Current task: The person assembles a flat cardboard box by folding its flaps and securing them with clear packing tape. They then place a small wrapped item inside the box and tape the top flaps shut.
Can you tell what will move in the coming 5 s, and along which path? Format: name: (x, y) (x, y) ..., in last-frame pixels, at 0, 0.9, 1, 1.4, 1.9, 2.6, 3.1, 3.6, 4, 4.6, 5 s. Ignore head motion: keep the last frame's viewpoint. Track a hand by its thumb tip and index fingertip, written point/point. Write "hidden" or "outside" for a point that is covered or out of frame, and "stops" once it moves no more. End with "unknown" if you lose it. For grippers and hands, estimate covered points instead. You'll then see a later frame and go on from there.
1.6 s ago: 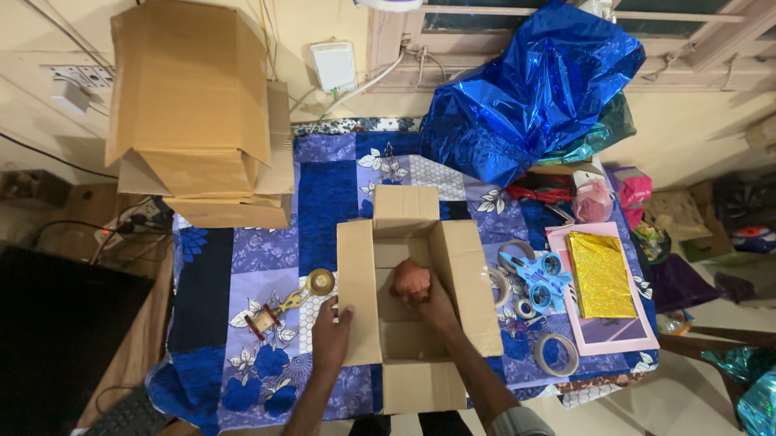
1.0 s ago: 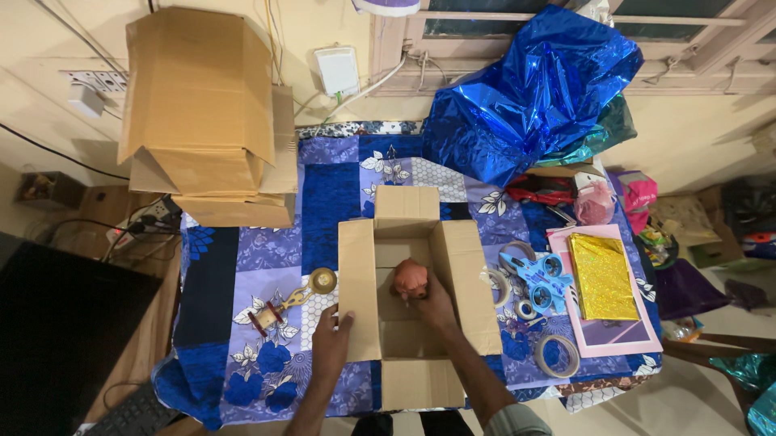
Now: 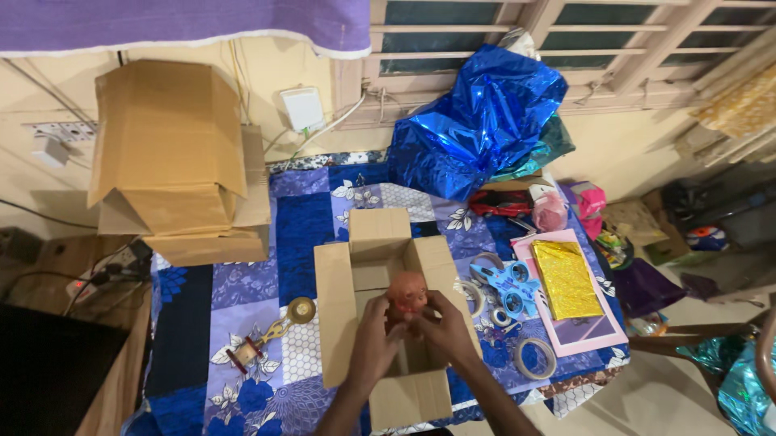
reddish-brown clay figurine: (407, 294) (387, 296) (384, 300) (385, 302) (388, 300) (388, 300) (388, 300) (388, 300) hidden hidden hidden
left hand: (404, 324)/(391, 295) (350, 339)/(337, 315) (344, 344)/(328, 321) (338, 349)/(320, 325) (334, 331)/(310, 317) (338, 338)/(332, 317) (355, 333)/(348, 308) (387, 337)/(367, 304) (402, 341)/(387, 305) (402, 348)/(403, 316) (408, 348)/(407, 316)
right hand: (408, 315)/(413, 293) (377, 313)/(383, 276) (375, 316)/(379, 277) (379, 323)/(382, 280) (468, 301)/(480, 284) (466, 323)/(457, 314) (466, 331)/(447, 302) (418, 353)/(407, 321) (416, 350)/(410, 325) (409, 357)/(405, 330) (435, 372)/(424, 349)

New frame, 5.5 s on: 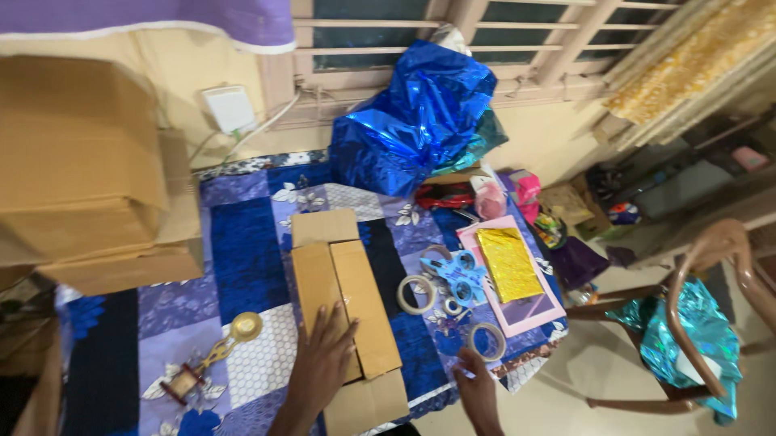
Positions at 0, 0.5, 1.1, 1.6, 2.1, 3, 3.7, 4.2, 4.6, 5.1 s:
roll of clear packing tape: (486, 343) (486, 343) (465, 335) (446, 328) (353, 302) (298, 277) (293, 277) (282, 288) (275, 296) (273, 295)
left hand: (352, 348)/(355, 320) (349, 353)/(352, 323) (344, 358)/(348, 329) (353, 351)/(355, 335) (364, 336)/(344, 299) (312, 284)/(310, 276) (306, 283)/(302, 278) (321, 281)/(299, 285) (311, 285)/(306, 281) (315, 278)/(305, 277)
right hand: (448, 359)/(455, 335) (468, 352)/(476, 326) (461, 336)/(463, 331) (466, 315)/(468, 307) (377, 276)/(372, 274) (356, 263)/(352, 263) (365, 258)/(362, 259) (355, 265)/(360, 267) (354, 273)/(370, 261) (334, 301)/(325, 276)

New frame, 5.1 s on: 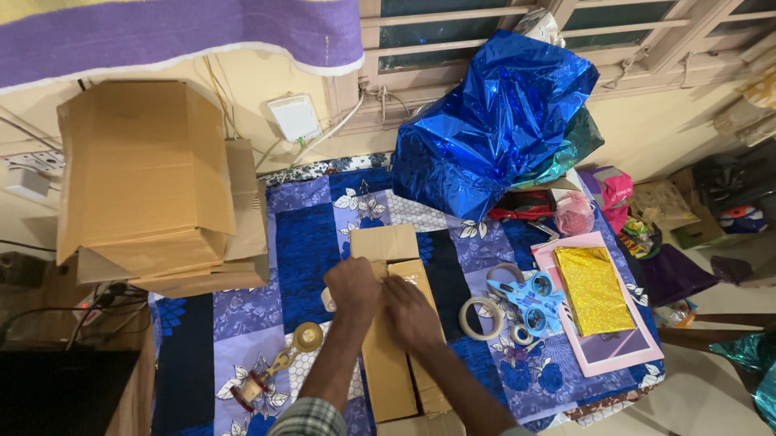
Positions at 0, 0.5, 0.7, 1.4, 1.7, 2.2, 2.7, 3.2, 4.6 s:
roll of clear packing tape: (333, 298) (348, 284) (355, 278) stops
small purple-handled scissors: (521, 352) (521, 352) (521, 352) (521, 352) (521, 352) (520, 349) (519, 346) (488, 322) (377, 305)
left hand: (373, 278)/(364, 278) (376, 282)/(360, 281) (372, 277)/(357, 274) (362, 284)/(356, 281) (359, 283)/(350, 282) (358, 281)/(349, 278) (355, 279)/(350, 269) (359, 277)/(352, 270) (362, 278)/(353, 271)
right hand: (392, 306)/(384, 281) (385, 307)/(403, 275) (381, 307)/(391, 272) (374, 303)/(384, 268) (379, 303)/(390, 267) (515, 331)/(521, 333) (500, 353)/(514, 357) (480, 325)/(479, 309) (376, 297)/(377, 308)

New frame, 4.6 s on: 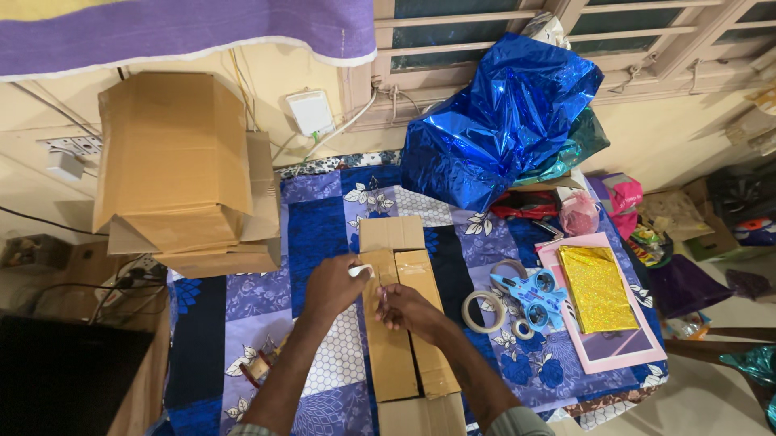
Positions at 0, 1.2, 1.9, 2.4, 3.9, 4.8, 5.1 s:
roll of clear packing tape: (360, 271) (328, 291) (329, 313) (343, 307) (375, 286) (373, 287) (366, 291)
small purple-handled scissors: (382, 297) (485, 337) hidden hidden (493, 376) stops
left hand: (369, 271)/(360, 265) (335, 288)/(329, 286) (335, 311)/(331, 309) (351, 303)/(346, 302) (384, 287)/(376, 286) (380, 286)/(364, 286) (386, 287)/(371, 286)
right hand: (381, 291)/(383, 302) (471, 334)/(474, 321) (374, 310)/(396, 264) (370, 311)/(375, 278) (431, 266)/(424, 267) (424, 276)/(423, 278) (420, 276)/(423, 278)

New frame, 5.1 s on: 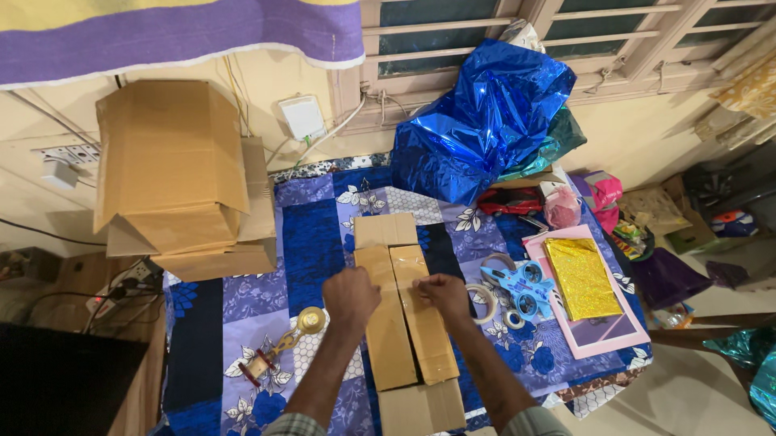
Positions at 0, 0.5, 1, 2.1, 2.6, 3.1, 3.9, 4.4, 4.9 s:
roll of clear packing tape: (357, 293) (346, 300) (336, 307) (339, 303) hidden hidden hidden (354, 294) (364, 275)
small purple-handled scissors: (481, 363) (481, 363) (481, 363) (481, 363) (481, 363) (481, 363) (476, 362) (465, 308) (387, 316)
right hand: (410, 276)/(413, 278) (414, 278)/(419, 284) (411, 285)/(422, 288) (428, 309)/(431, 280) (560, 400)/(538, 383) outside (481, 369)/(480, 353) (460, 316)/(458, 307) (392, 310)/(383, 328)

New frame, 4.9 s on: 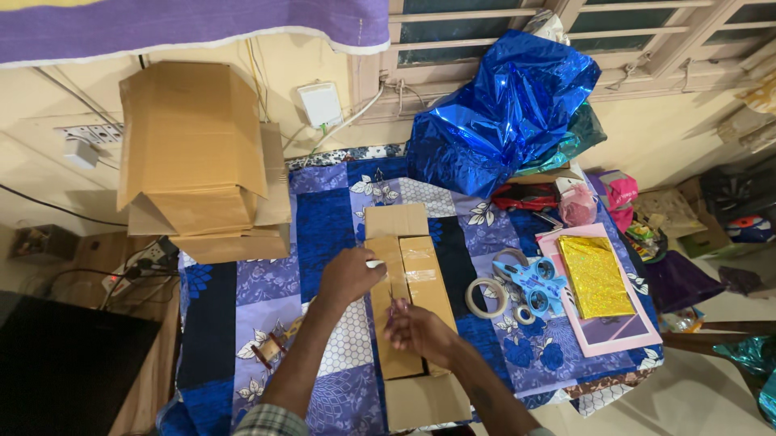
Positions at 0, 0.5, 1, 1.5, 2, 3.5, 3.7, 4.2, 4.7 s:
roll of clear packing tape: (373, 265) (370, 272) (360, 275) (345, 284) (346, 285) (375, 296) hidden hidden hidden
small purple-handled scissors: (396, 306) (391, 306) (386, 318) (496, 357) (488, 354) stops
left hand: (384, 269)/(376, 266) (382, 276)/(374, 272) (372, 277)/(367, 274) (355, 280)/(352, 279) (356, 282)/(352, 281) (388, 300)/(375, 302) (398, 293)/(376, 293) (395, 305)/(375, 304) (402, 305)/(384, 303)
right hand: (401, 301)/(391, 319) (392, 298)/(388, 310) (383, 317)/(381, 314) (485, 352)/(488, 344) (398, 308)/(406, 273) (430, 270)/(427, 274) (443, 275)/(440, 278) (434, 295)/(436, 294) (433, 296)/(438, 297)

